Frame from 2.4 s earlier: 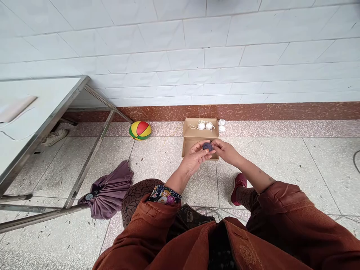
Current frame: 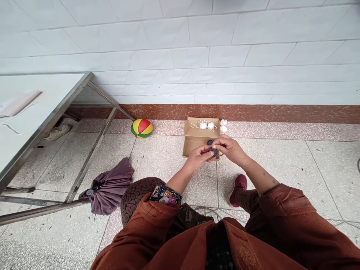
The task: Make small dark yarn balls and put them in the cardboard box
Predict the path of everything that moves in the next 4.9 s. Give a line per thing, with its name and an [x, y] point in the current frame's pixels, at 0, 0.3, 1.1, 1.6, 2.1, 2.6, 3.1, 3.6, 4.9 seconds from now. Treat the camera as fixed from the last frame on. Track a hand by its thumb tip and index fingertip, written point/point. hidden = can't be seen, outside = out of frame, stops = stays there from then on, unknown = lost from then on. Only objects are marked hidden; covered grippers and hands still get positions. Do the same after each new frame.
small dark yarn ball: [213, 152] [216, 154] [204, 146] [205, 144] [211, 147] [216, 149] [210, 150] [206, 146] [203, 141]
left hand: [216, 153]/[215, 150] [217, 154]/[216, 147] [208, 150]/[204, 143] [208, 148]/[202, 144] [211, 151]/[206, 144] [218, 156]/[213, 140] [213, 157]/[207, 141] [210, 151]/[202, 137] [207, 146]/[203, 138]
right hand: [213, 145]/[213, 148] [214, 144]/[215, 146] [207, 155]/[205, 157] [209, 151]/[210, 154] [214, 144]/[216, 149] [216, 139]/[217, 143] [214, 146]/[213, 149] [208, 157]/[206, 161] [207, 150]/[207, 153]

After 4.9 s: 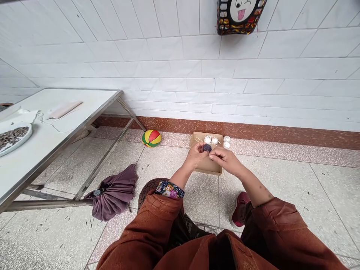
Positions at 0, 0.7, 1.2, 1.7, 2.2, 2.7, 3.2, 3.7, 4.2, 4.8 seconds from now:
small dark yarn ball: [207, 149] [210, 148] [216, 155] [210, 153] [211, 151] [215, 156] [209, 152] [212, 152] [215, 157] [213, 152]
left hand: [211, 153]/[208, 146] [211, 150]/[209, 146] [216, 158]/[215, 147] [215, 158]/[210, 152] [213, 155]/[210, 148] [216, 161]/[215, 149] [213, 156]/[211, 151] [213, 154]/[212, 148] [217, 159]/[213, 151] [213, 155]/[215, 148]
right hand: [210, 155]/[210, 159] [214, 155]/[214, 158] [218, 148]/[218, 152] [214, 155]/[214, 158] [214, 156]/[214, 159] [216, 149]/[216, 153] [214, 155]/[213, 159] [214, 154]/[214, 158] [215, 151]/[215, 154] [215, 155]/[216, 158]

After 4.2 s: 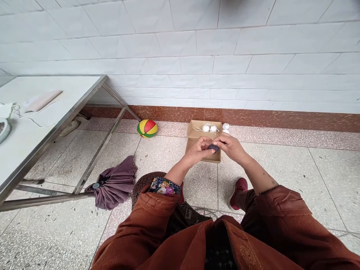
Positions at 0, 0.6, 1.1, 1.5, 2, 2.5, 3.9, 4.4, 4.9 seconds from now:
small dark yarn ball: [213, 149] [211, 143] [214, 150] [206, 141] [207, 141] [212, 146] [212, 145] [211, 149] [206, 142]
left hand: [216, 151]/[212, 141] [211, 146]/[213, 138] [215, 154]/[213, 140] [208, 144]/[205, 139] [209, 144]/[205, 137] [212, 149]/[209, 137] [211, 150]/[209, 139] [213, 153]/[209, 146] [207, 146]/[202, 137]
right hand: [214, 142]/[213, 146] [214, 145]/[215, 149] [214, 141]/[214, 145] [210, 149]/[210, 152] [209, 149]/[211, 153] [213, 144]/[212, 148] [213, 143]/[214, 147] [212, 144]/[211, 147] [207, 153]/[209, 157]

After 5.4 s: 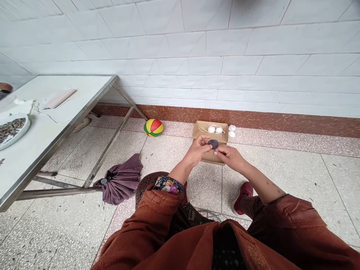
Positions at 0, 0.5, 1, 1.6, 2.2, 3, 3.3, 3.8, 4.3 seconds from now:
small dark yarn ball: [213, 144] [217, 152] [213, 157] [211, 148] [213, 150] [219, 150] [226, 160] [217, 152] [223, 158]
left hand: [213, 147]/[209, 139] [215, 154]/[215, 145] [217, 163]/[212, 149] [215, 149]/[213, 145] [216, 153]/[214, 145] [222, 154]/[218, 146] [228, 166]/[226, 149] [219, 156]/[217, 148] [224, 165]/[224, 147]
right hand: [214, 152]/[215, 156] [218, 148]/[218, 151] [215, 154]/[216, 156] [215, 154]/[216, 157] [216, 156]/[219, 159] [224, 157]/[224, 159] [224, 152]/[225, 154] [222, 156]/[223, 158] [222, 150]/[223, 152]

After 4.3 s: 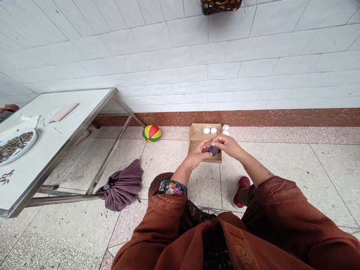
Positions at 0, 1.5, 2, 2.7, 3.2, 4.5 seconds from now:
small dark yarn ball: [213, 150] [211, 147] [205, 147] [204, 144] [214, 151] [204, 144]
left hand: [214, 155]/[214, 140] [211, 150]/[212, 139] [211, 151]/[206, 141] [208, 147]/[205, 142] [215, 156]/[213, 141] [207, 146]/[203, 141]
right hand: [211, 143]/[213, 145] [211, 141]/[213, 144] [209, 149]/[208, 151] [210, 150]/[209, 152] [210, 144]/[211, 146] [208, 152]/[209, 153]

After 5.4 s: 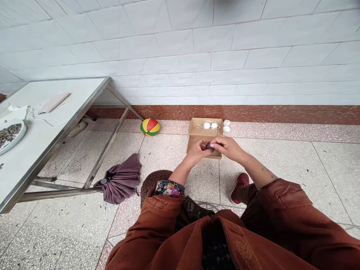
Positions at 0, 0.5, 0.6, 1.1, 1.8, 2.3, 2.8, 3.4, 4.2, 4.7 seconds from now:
small dark yarn ball: [209, 146] [205, 139] [206, 142] [207, 141] [207, 142] [214, 150] [205, 142] [205, 140] [212, 149] [213, 150]
left hand: [214, 151]/[210, 143] [207, 143]/[204, 135] [209, 146]/[206, 139] [208, 145]/[207, 136] [208, 146]/[208, 136] [215, 156]/[215, 138] [209, 145]/[206, 139] [206, 142]/[207, 134] [216, 153]/[211, 148] [216, 153]/[216, 149]

